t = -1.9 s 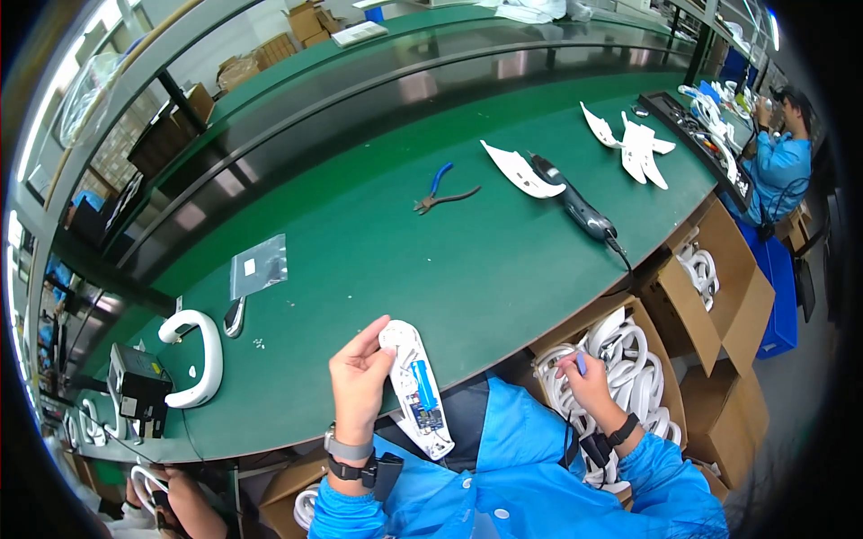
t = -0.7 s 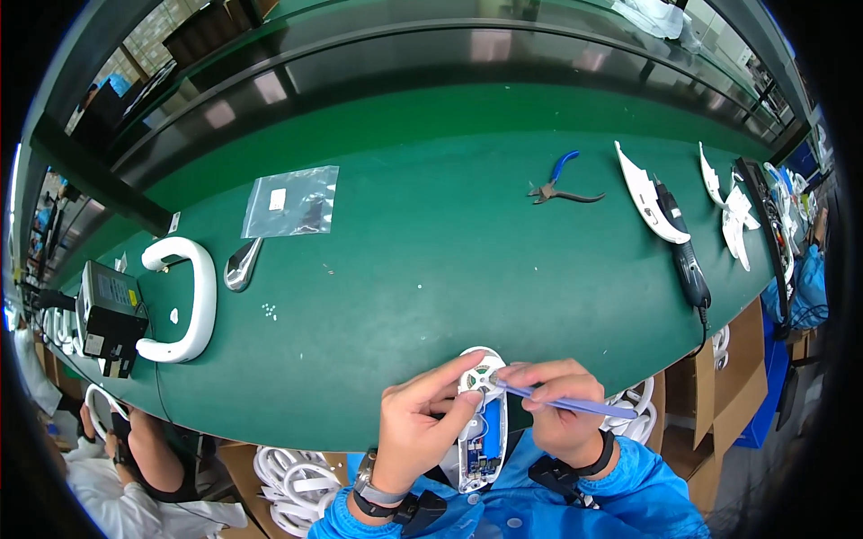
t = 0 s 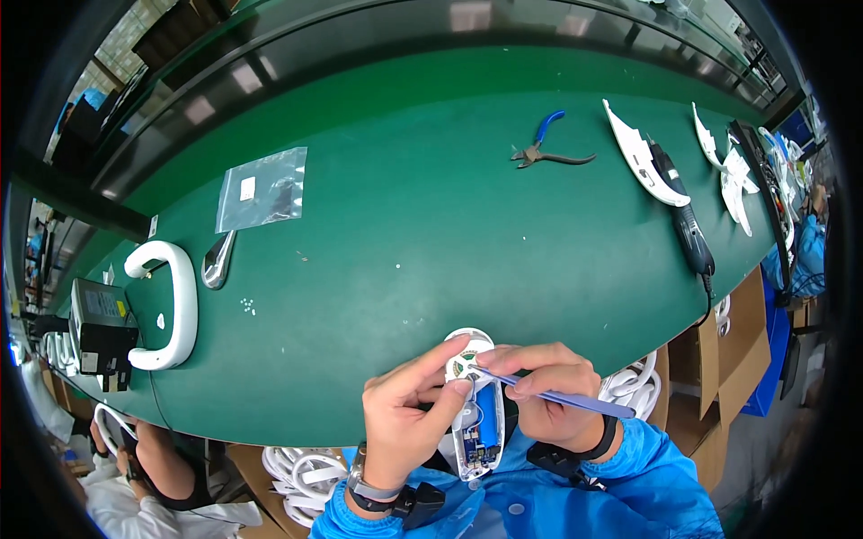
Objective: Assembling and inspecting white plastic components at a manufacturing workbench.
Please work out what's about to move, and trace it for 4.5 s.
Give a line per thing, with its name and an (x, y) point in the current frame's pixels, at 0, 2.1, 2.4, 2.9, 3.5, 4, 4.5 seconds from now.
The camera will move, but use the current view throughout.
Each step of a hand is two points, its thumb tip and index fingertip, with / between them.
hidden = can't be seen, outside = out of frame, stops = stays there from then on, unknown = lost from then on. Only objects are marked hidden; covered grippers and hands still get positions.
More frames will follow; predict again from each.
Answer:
right hand: (506, 378)/(520, 382) (506, 379)/(517, 382) (497, 383)/(513, 381) (495, 381)/(512, 378) (495, 386)/(512, 382) (499, 381)/(513, 379) (492, 388)/(512, 382)

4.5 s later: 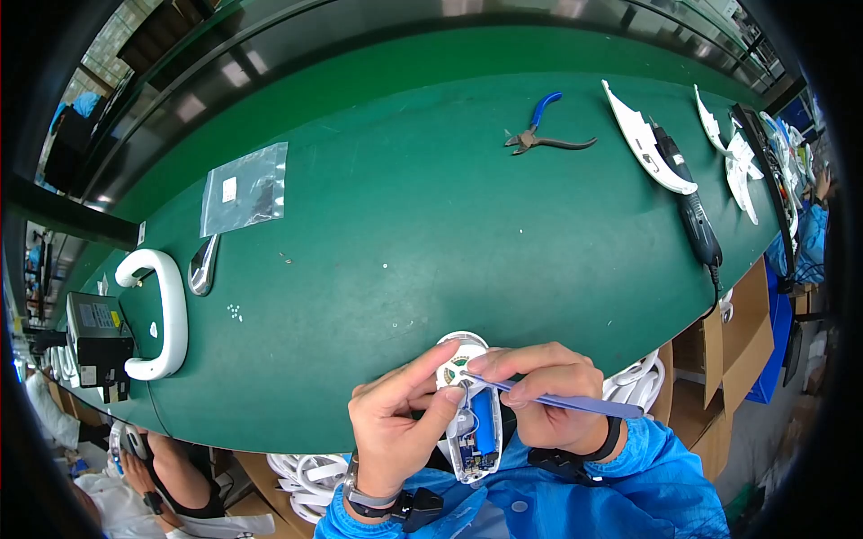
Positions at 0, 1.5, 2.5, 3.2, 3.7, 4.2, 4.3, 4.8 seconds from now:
right hand: (487, 394)/(509, 389) (489, 390)/(508, 387) (495, 384)/(514, 384) stops

